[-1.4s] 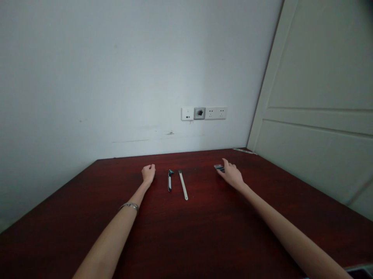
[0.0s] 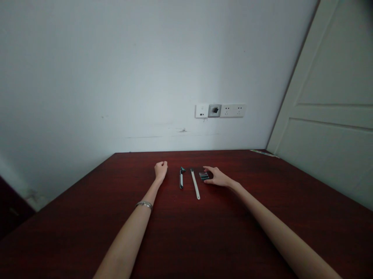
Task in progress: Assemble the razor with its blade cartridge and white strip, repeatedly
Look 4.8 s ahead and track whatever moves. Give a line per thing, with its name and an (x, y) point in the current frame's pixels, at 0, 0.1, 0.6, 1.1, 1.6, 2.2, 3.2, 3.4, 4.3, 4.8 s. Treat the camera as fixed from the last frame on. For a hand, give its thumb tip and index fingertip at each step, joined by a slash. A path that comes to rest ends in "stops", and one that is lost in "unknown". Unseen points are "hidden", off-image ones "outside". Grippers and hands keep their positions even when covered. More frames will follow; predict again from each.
black and silver razor handle: (181, 179) (181, 179) (181, 179) (181, 179) (181, 180) (183, 172) (194, 172) (195, 172) (194, 173) (193, 182)
small dark razor blade cartridge: (183, 169) (183, 169) (183, 169) (183, 169) (183, 169) (184, 158) (192, 156) (190, 156) (191, 158) (189, 165)
left hand: (165, 162)/(167, 168) (166, 162)/(167, 168) (171, 164)/(171, 167) (182, 175)/(178, 177) (185, 177)/(179, 178) (186, 166)/(180, 169) (196, 165)/(189, 170) (195, 165)/(190, 169) (187, 158)/(188, 164) (182, 156)/(191, 161)
right hand: (205, 182)/(203, 167) (205, 181)/(203, 168) (208, 173)/(208, 165) (210, 172)/(210, 167) (210, 173)/(209, 169) (212, 172)/(210, 168) (197, 166)/(190, 171) (196, 166)/(190, 170) (193, 172)/(191, 167) (192, 169)/(190, 175)

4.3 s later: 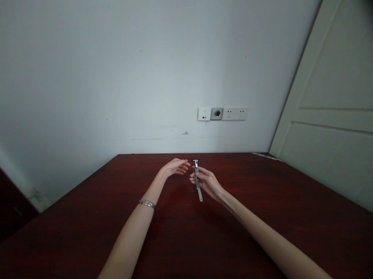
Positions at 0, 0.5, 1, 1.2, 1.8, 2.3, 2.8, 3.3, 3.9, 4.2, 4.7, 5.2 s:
black and silver razor handle: (197, 175) (196, 184) stops
small dark razor blade cartridge: (194, 160) (192, 168) (191, 171) (191, 171) (191, 172) (194, 167) (194, 168) (193, 169) (193, 170) (193, 169) (193, 169) (189, 163)
left hand: (189, 160)/(190, 166) (184, 158)/(194, 163) (188, 162)/(199, 166) (189, 162)/(200, 166) (191, 164)/(201, 167) (191, 166)/(197, 165) (191, 170)/(197, 166) (190, 172)/(195, 167) (189, 173)/(195, 167) (190, 172)/(195, 166) (190, 172)/(196, 166) (187, 165)/(190, 161)
right hand: (196, 174)/(194, 169) (195, 171)/(193, 177) (193, 171)/(193, 179) (193, 171)/(194, 179) (193, 172)/(194, 180) (196, 170)/(196, 177) (196, 170)/(195, 177) (195, 171)/(193, 178) (194, 172)/(193, 180) (194, 172)/(193, 180) (195, 171)/(193, 179) (196, 171)/(195, 176)

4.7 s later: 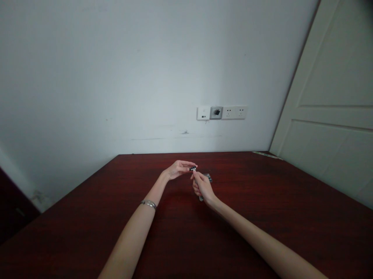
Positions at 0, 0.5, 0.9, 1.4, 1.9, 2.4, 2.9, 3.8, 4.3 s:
black and silver razor handle: (198, 184) (198, 183) (202, 180) (201, 181) (202, 179) (198, 166) (200, 166) (191, 161) (191, 160)
white toothbrush: (200, 198) (200, 198) (200, 198) (200, 198) (200, 198) (200, 198) (200, 198) (198, 185) (198, 184)
small dark razor blade cartridge: (192, 168) (188, 162) (186, 165) (183, 168) (180, 171) stops
left hand: (190, 171)/(195, 166) (187, 165)/(189, 161) (184, 172)/(181, 168) (184, 172)/(180, 169) (180, 161)/(177, 161) (196, 174)/(198, 173) (203, 172)/(203, 173) (195, 164)/(196, 164) (195, 164)/(196, 165)
right hand: (194, 171)/(193, 179) (195, 170)/(194, 175) (196, 171)/(200, 173) (196, 172)/(200, 175) (196, 168)/(197, 171) (198, 157)/(194, 158) (199, 159)/(195, 159) (194, 183)/(198, 184) (198, 184)/(198, 183)

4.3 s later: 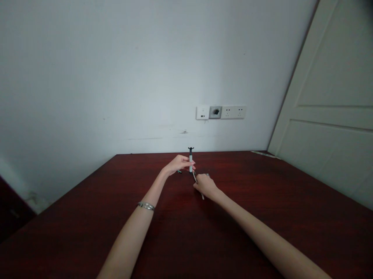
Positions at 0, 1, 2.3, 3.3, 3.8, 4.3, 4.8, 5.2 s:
white toothbrush: (198, 184) (207, 151) (203, 152) (200, 152) (203, 153) (204, 154) (206, 155) (202, 164)
right hand: (197, 184)/(197, 183) (211, 154)/(205, 150) (212, 154)/(203, 151) (207, 155)/(200, 150) (209, 156)/(203, 150) (211, 157)/(205, 151) (208, 161)/(204, 152) (203, 169)/(200, 159)

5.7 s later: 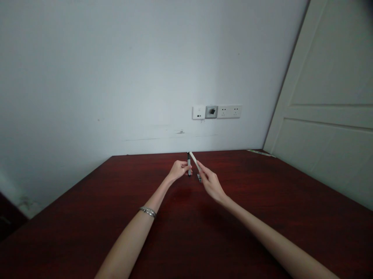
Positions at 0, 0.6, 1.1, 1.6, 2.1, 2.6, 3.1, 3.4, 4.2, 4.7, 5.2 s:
white toothbrush: (198, 165) (202, 156) (204, 160) (202, 159) (196, 162) (195, 162) (198, 160) (193, 159) (192, 159) (196, 157) (193, 158)
left hand: (193, 166)/(192, 170) (187, 166)/(188, 168) (187, 166)/(188, 168) (186, 165)/(187, 166) (185, 165)/(186, 168) (185, 166)/(187, 168) (187, 166)/(187, 169) stops
right hand: (200, 170)/(197, 161) (206, 161)/(199, 153) (207, 164)/(201, 159) (205, 162)/(200, 157) (200, 164)/(194, 159) (200, 164)/(195, 160) (200, 162)/(197, 156) (194, 162)/(191, 155) (193, 164)/(188, 156) (199, 160)/(195, 153) (195, 160)/(191, 153)

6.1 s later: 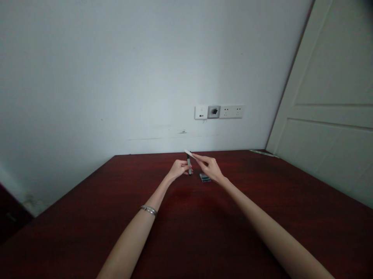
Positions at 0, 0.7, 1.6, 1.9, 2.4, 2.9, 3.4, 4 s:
white toothbrush: (196, 159) (202, 156) (200, 160) (199, 160) (200, 159) (202, 159) (202, 159) (206, 158)
right hand: (199, 160)/(194, 154) (204, 157)/(199, 153) (203, 162)/(197, 157) (202, 164)/(196, 158) (204, 163)/(197, 157) (205, 163)/(199, 156) (205, 162)/(199, 156) (212, 161)/(204, 157)

